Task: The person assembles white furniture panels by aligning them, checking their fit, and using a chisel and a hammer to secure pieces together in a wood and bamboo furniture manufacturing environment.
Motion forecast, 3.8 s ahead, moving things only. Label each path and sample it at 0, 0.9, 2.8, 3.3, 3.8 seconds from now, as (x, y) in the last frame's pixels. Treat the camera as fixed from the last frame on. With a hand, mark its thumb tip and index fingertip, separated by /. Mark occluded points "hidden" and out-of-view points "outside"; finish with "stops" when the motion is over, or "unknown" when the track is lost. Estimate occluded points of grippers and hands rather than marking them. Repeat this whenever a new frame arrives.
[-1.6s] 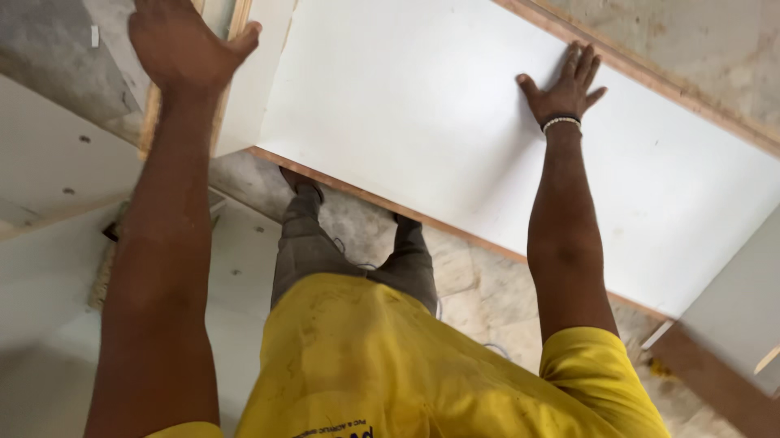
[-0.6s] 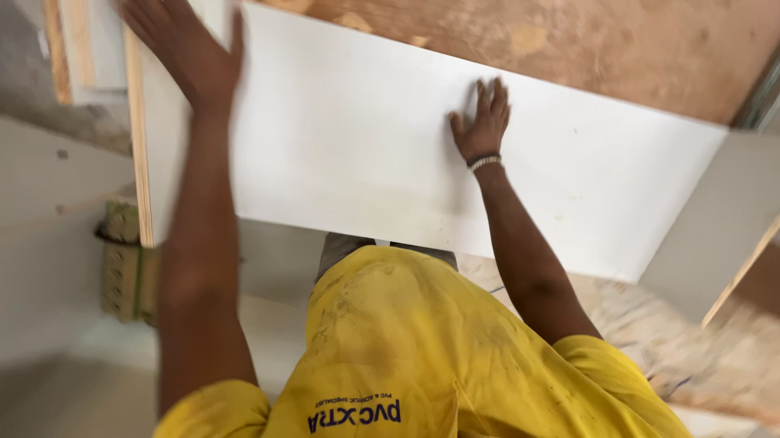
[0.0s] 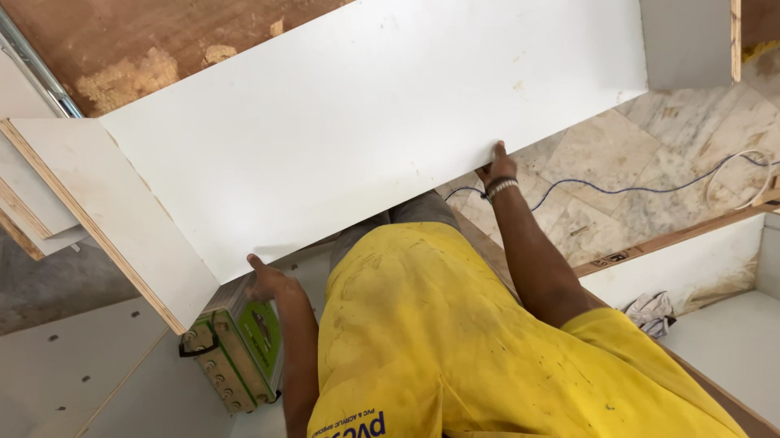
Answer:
white U-shaped drawer panel assembly: (390, 116) (395, 120) (339, 32) (393, 86) (385, 89)
left hand: (255, 252)/(249, 269) (265, 250)/(274, 248) (306, 167)/(318, 171) (330, 207)/(339, 212) (325, 208)/(335, 213)

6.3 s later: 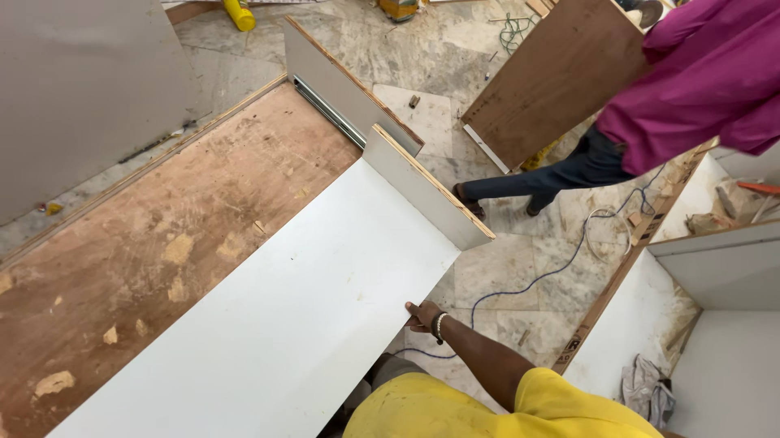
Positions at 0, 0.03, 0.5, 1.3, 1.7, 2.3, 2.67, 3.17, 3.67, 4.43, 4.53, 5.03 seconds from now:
white U-shaped drawer panel assembly: (250, 335) (249, 334) (249, 335) (276, 374) (280, 362) (188, 291) (167, 281) (178, 301) (178, 301) (178, 301) (39, 345) (156, 264)
right hand: (404, 301)/(405, 313) (403, 298)/(405, 313) (400, 294)/(404, 310) (417, 310)/(426, 331) (420, 317)/(428, 339) (345, 259)/(350, 271) (310, 261)/(318, 267) (410, 312)/(425, 318) (310, 261)/(319, 267) (295, 317)/(306, 315) (285, 309)/(300, 307) (360, 226)/(363, 224)

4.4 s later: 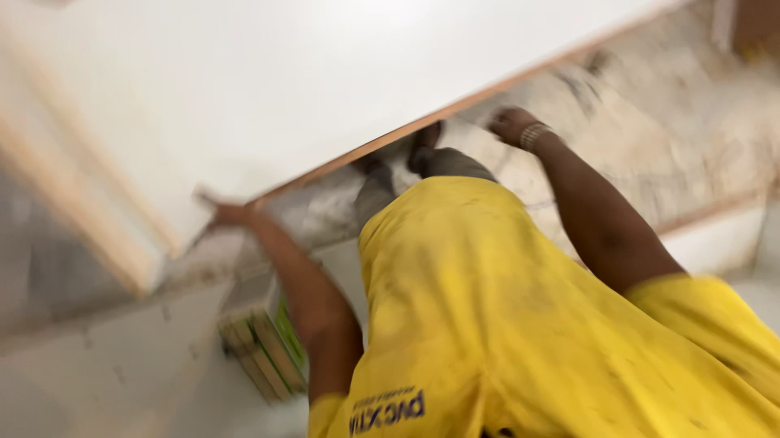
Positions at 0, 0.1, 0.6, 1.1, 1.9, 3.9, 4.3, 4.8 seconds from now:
white U-shaped drawer panel assembly: (305, 61) (311, 45) (375, 7) outside (408, 30) outside stops
left hand: (206, 185)/(201, 213) (204, 181)/(198, 214) (322, 131)/(295, 166) (363, 103)/(359, 128) (379, 190)/(383, 190) (426, 199)/(436, 196) (389, 268)/(381, 257) (372, 331)/(367, 321)
right hand: (490, 125)/(494, 126) (490, 113)/(497, 116) (614, 57)/(609, 54) outside (691, 48)/(747, 9) outside (408, 322)/(404, 328) (375, 355)/(377, 362)

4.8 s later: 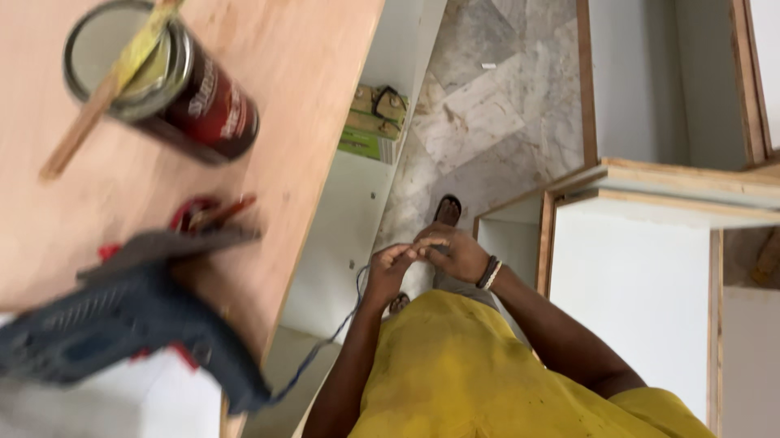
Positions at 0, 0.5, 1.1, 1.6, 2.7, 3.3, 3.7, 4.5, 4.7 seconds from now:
chisel with blue and red handle: hidden hidden hidden outside (557, 155) (549, 203) (552, 259) outside outside
left hand: (415, 251)/(420, 250) (427, 153)/(428, 158) (358, 103)/(336, 97) (367, 85)/(331, 81) (383, 127)/(335, 68) (499, 225)/(489, 187) (535, 239)/(531, 231) (564, 337)/(553, 321) (548, 347)/(536, 328)
right hand: (425, 252)/(415, 250) (441, 98)/(435, 97) outside outside (545, 179)/(540, 184) (543, 226)/(536, 215) (554, 270)/(550, 259) outside outside

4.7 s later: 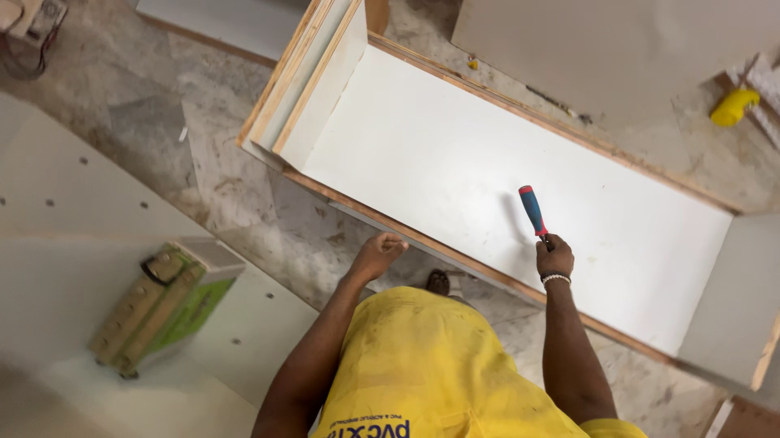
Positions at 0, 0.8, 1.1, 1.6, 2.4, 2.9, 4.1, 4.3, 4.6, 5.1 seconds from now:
white U-shaped drawer panel assembly: (506, 195) (506, 195) (506, 195) (506, 195) (506, 195) (557, 217) (589, 224) (605, 225) (606, 227) (598, 234)
chisel with blue and red handle: (541, 232) (583, 234) stops
left hand: (408, 245)/(398, 239) (442, 269)/(431, 268) (474, 285)/(462, 283) (529, 307)/(519, 307) (675, 344)/(654, 332) (639, 331)/(617, 330) (577, 301)/(563, 321) (585, 307)/(571, 325) (597, 282)/(579, 278) (609, 252)/(612, 206)
right hand: (539, 240)/(545, 234) (615, 255)/(631, 250) (766, 326)/outside (752, 321)/outside (746, 327)/(779, 312) (734, 324)/(755, 290) (729, 334)/(734, 325) (738, 335)/(740, 327) (744, 339)/(746, 331) (749, 340)/(750, 333)

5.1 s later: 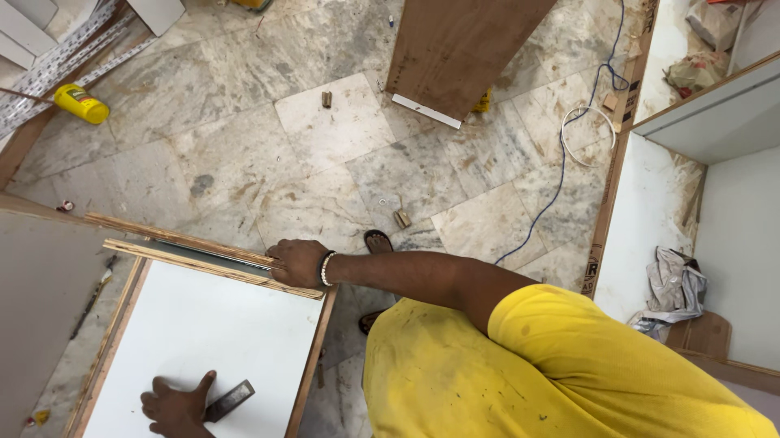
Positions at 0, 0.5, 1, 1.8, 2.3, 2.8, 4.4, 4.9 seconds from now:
white U-shaped drawer panel assembly: (189, 408) (192, 408) (184, 408) (169, 415) outside outside outside outside
left hand: (217, 369)/(155, 380) (189, 364)/(119, 384) (204, 325)/(142, 354) (286, 328)/(226, 339) (236, 376)/(202, 390) (160, 406)/(99, 418) (147, 415)/(91, 423) (177, 433)/(124, 434)
right hand: (274, 275)/(272, 255) (275, 275)/(273, 256) (276, 273)/(274, 254) (269, 268)/(268, 250) (289, 242)/(293, 231) (288, 247)/(297, 228) unknown

